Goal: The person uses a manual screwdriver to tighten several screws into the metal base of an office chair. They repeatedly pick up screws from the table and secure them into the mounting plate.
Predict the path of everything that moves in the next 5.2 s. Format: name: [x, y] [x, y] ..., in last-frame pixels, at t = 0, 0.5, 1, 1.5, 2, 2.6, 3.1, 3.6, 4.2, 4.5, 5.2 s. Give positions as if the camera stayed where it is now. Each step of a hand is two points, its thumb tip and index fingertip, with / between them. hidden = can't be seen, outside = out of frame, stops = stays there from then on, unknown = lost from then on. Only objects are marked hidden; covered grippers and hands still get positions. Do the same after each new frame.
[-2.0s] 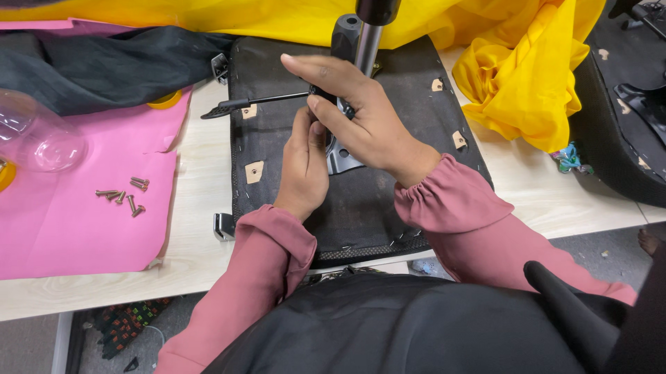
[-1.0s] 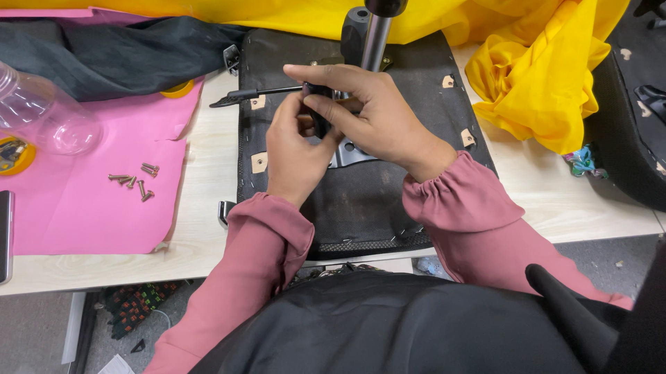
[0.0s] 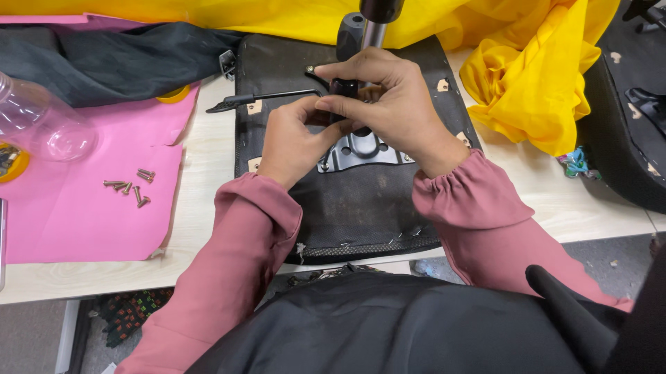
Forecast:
black-handled screwdriver: [338, 110] [336, 103] [330, 107] [327, 112] [319, 113] [323, 111] [322, 111] [324, 116] [320, 113] stops
left hand: [351, 123]/[342, 114] [345, 115]/[348, 112] [328, 122]/[335, 110] [344, 130]/[329, 109] [326, 131]/[333, 118] [334, 119]/[319, 112] [328, 125]/[319, 110] [322, 121]/[327, 99] [333, 120]/[335, 109] [333, 121]/[330, 109] [322, 126]/[324, 101]
right hand: [326, 105]/[321, 70] [336, 91]/[325, 62] [318, 91]/[309, 61] [310, 108]/[303, 74] [319, 98]/[304, 71] [318, 105]/[308, 62] [321, 93]/[299, 57] [317, 99]/[306, 80] [323, 94]/[296, 69] [317, 95]/[301, 70] [320, 85]/[306, 60]

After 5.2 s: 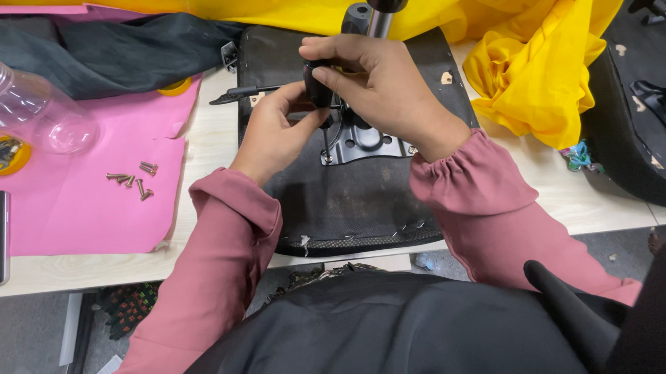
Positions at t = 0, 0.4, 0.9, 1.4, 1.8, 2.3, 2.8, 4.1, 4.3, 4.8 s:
black-handled screwdriver: [321, 98] [323, 102] [318, 106] [329, 109] [339, 102] [360, 96] [343, 107] [326, 112] stops
left hand: [322, 116]/[324, 90] [326, 170]/[316, 146] [328, 157]/[318, 147] [325, 158]/[317, 148] [327, 157]/[321, 147] [326, 156]/[323, 153] [327, 157]/[321, 154] [328, 158]/[324, 155] stops
right hand: [320, 72]/[305, 46] [306, 82]/[301, 51] [311, 91]/[295, 53] [330, 100]/[320, 55] [324, 81]/[332, 61] [375, 61]/[372, 42] [339, 86]/[335, 65] [311, 87]/[302, 60] [327, 81]/[307, 54] [314, 96]/[312, 74]

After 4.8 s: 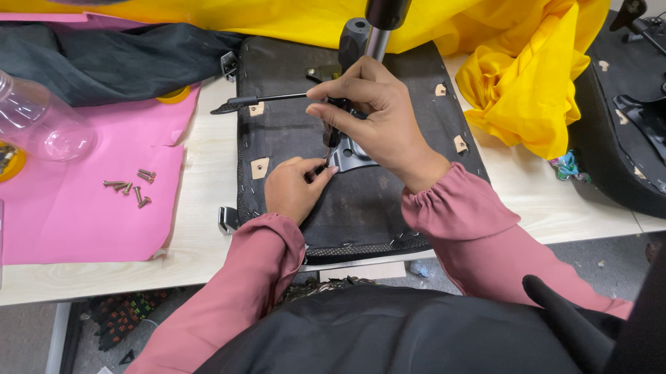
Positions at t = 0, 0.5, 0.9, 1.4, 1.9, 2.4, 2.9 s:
right hand: [318, 113]/[316, 92] [317, 110]/[307, 85] [329, 103]/[310, 79] [326, 100]/[308, 80] [320, 118]/[316, 94] [317, 108]/[313, 82] [309, 108]/[312, 72]

